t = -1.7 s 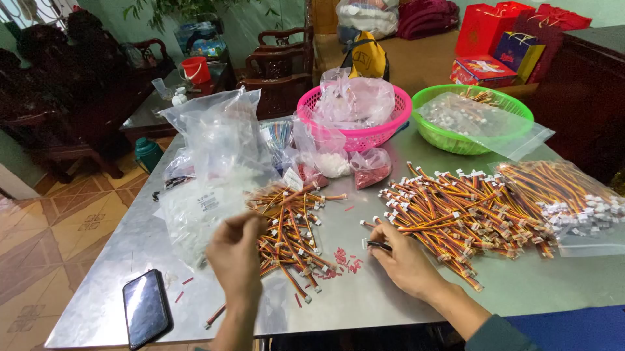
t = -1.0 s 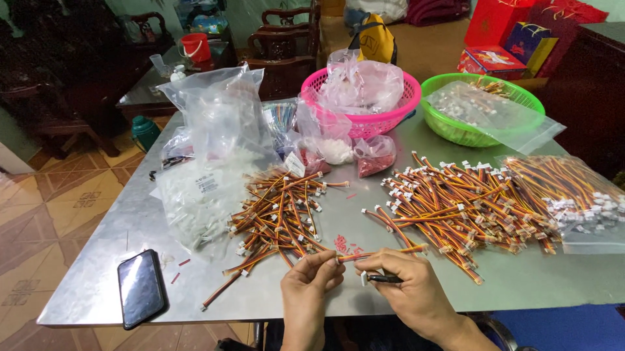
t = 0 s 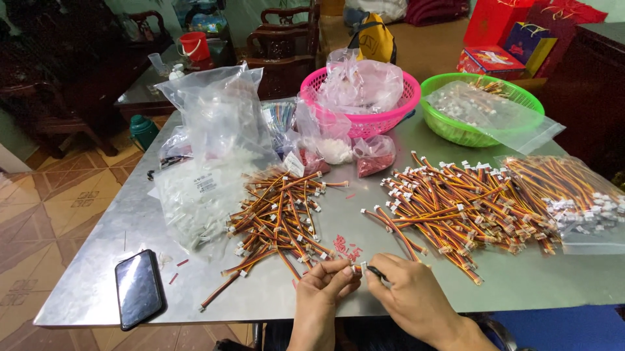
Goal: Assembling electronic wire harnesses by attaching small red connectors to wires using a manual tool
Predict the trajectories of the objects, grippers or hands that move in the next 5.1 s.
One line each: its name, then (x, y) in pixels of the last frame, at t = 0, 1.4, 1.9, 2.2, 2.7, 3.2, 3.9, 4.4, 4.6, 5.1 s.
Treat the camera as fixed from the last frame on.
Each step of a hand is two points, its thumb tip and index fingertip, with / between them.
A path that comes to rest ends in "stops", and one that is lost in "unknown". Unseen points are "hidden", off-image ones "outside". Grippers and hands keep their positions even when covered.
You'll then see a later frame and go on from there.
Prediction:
black hand tool with white tip: (376, 272) (362, 242) (383, 251) (387, 267) (369, 280) (376, 269) (373, 267) (384, 225) (375, 244) (357, 242)
orange and red wire harness: hidden (314, 207) (329, 201) (364, 228) (401, 252) (398, 252) (387, 258) hidden hidden hidden
left hand: (350, 270)/(348, 265) (293, 202)/(295, 193) (294, 229)/(292, 218) (319, 255)/(318, 247) (345, 265)/(345, 257) (347, 263)/(347, 259) (347, 266)/(348, 261) (331, 258)/(335, 249) (316, 263)/(326, 256) (302, 211)/(312, 205)
right hand: (368, 272)/(383, 282) (357, 249)/(363, 245) (382, 258)/(374, 252) (376, 269)/(368, 260) (359, 269)/(350, 260) (365, 268)/(366, 273) (363, 271)/(373, 270) (376, 230)/(372, 222) (368, 250)/(363, 243) (351, 246)/(352, 242)

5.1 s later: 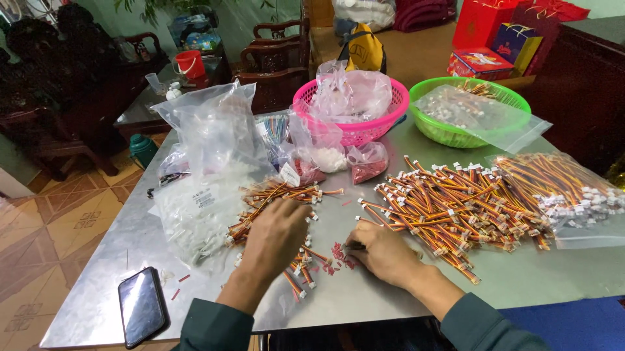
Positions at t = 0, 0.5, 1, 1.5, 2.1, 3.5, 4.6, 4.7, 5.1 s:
black hand tool with white tip: (354, 247) (379, 239) (389, 255) (363, 278) (367, 271) (374, 251) (391, 261) stops
orange and red wire harness: hidden (262, 188) (345, 238) (374, 252) (382, 257) hidden hidden hidden hidden
left hand: (298, 219)/(308, 213) (234, 170)/(240, 159) (310, 246)/(309, 237) (340, 267)/(340, 261) (344, 269)/(344, 263) (315, 289)/(315, 287) (308, 267)/(312, 272) (306, 277)/(309, 278) (318, 266)/(317, 263)
right hand: (349, 251)/(350, 248) (379, 244)/(372, 236) (373, 260)/(366, 248) (349, 272)/(340, 263) (360, 272)/(374, 281) (364, 260)/(365, 257) (383, 267)/(375, 259) stops

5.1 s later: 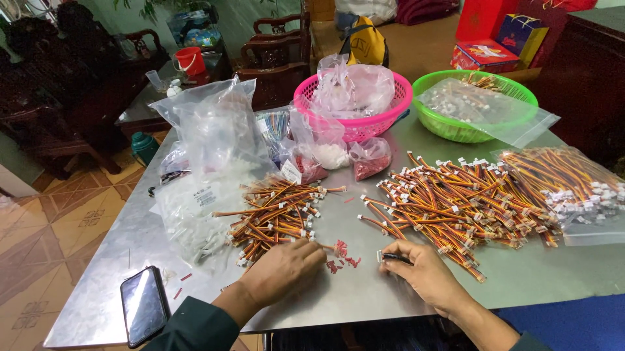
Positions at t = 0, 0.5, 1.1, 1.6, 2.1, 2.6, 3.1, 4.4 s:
black hand tool with white tip: (394, 257) (396, 257) (371, 279) (361, 287) (371, 270) (368, 278) (405, 206) (394, 256)
orange and red wire harness: hidden (304, 188) (372, 252) (398, 255) (395, 252) (401, 257) hidden hidden
left hand: (321, 265)/(320, 262) (287, 172)/(294, 168) (324, 257)/(324, 248) (347, 267)/(350, 261) (346, 266)/(346, 260) (352, 271)/(353, 263) (299, 265)/(310, 252) (271, 226)/(273, 217)
right hand: (385, 264)/(380, 260) (386, 265)/(382, 258) (359, 273)/(350, 260) (354, 276)/(345, 266) (363, 270)/(378, 280) (366, 281)/(374, 286) (399, 213)/(401, 183) (383, 256)/(375, 246)

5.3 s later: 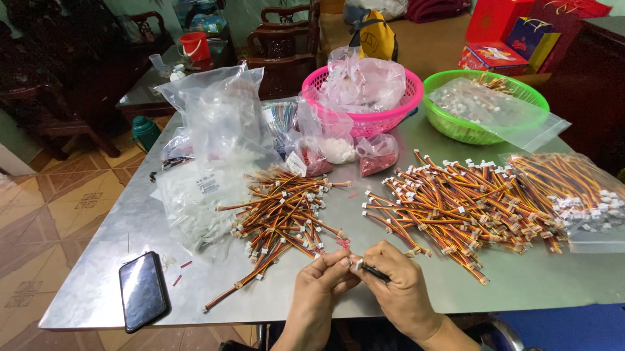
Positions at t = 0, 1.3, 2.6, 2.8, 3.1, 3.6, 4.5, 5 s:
black hand tool with white tip: (373, 272) hidden hidden hidden (317, 252) (327, 261) (399, 273) (376, 277)
orange and red wire harness: hidden hidden (264, 195) (296, 195) (272, 196) (310, 211) (368, 243) (395, 259)
left hand: (348, 262)/(349, 256) (264, 252)/(260, 237) (238, 186)/(241, 178) (272, 201)/(275, 196) (236, 229)/(228, 224) (274, 238)/(271, 232) (329, 258)/(330, 250) (353, 270)/(354, 263)
right hand: (354, 266)/(354, 266) (405, 217)/(409, 216) (331, 284)/(317, 280) (265, 318)/(278, 321) (315, 258)/(307, 254) (333, 265)/(326, 258) (380, 275)/(371, 258) (361, 272)/(357, 271)

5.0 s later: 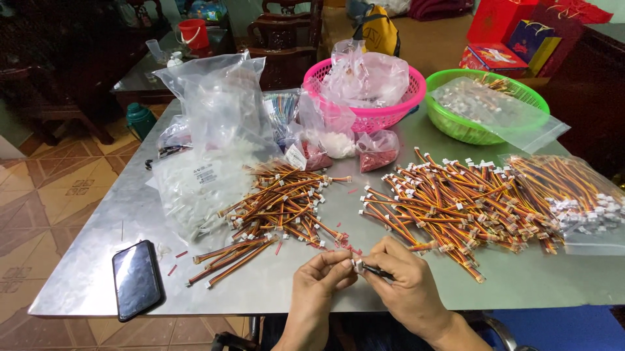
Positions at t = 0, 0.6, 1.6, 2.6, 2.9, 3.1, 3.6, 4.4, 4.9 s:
black hand tool with white tip: (375, 271) (371, 267) (379, 234) (399, 206) (405, 198) (411, 191) (358, 249) (382, 265) (368, 274)
orange and red wire harness: hidden hidden hidden hidden (240, 196) (295, 195) (333, 215) (366, 234) (391, 247)
left hand: (351, 263)/(352, 257) (351, 264)/(350, 259) (279, 238)/(276, 229) (153, 202)/(164, 196) (201, 211)/(192, 199) (259, 232)/(259, 219) (302, 246)/(300, 240) (323, 253)/(322, 247) (341, 261)/(340, 257)
right hand: (360, 266)/(356, 265) (364, 268)/(379, 279) (375, 241)/(368, 238) (394, 187)/(394, 192) (397, 201)/(399, 212) (407, 192)/(413, 206) (345, 260)/(357, 255) (360, 259)/(350, 253) (347, 268)/(342, 259)

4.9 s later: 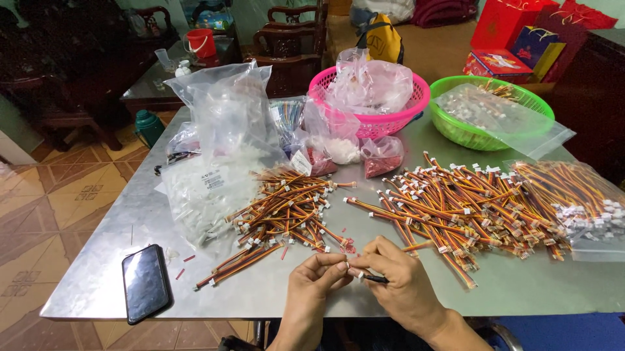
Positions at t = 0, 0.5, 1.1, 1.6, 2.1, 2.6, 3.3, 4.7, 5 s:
black hand tool with white tip: (373, 278) (377, 282) (374, 272) (370, 275) (423, 220) (399, 241) (372, 254) (381, 251) (388, 254)
orange and red wire harness: hidden hidden hidden hidden hidden hidden hidden (268, 172) (338, 215)
left hand: (346, 265)/(345, 261) (347, 265)/(347, 262) (352, 268)/(349, 266) (358, 272)/(356, 269) (250, 259)/(252, 245) (251, 238)/(243, 235) (242, 242)/(244, 239) (236, 173)/(245, 164) (300, 234)/(295, 224)
right hand: (352, 272)/(347, 263) (357, 270)/(352, 262) (365, 271)/(379, 281) (368, 277)/(377, 287) (412, 224)/(416, 223) (386, 250)/(389, 243) (363, 260)/(367, 258) (374, 256)/(373, 254) (378, 257)/(370, 253)

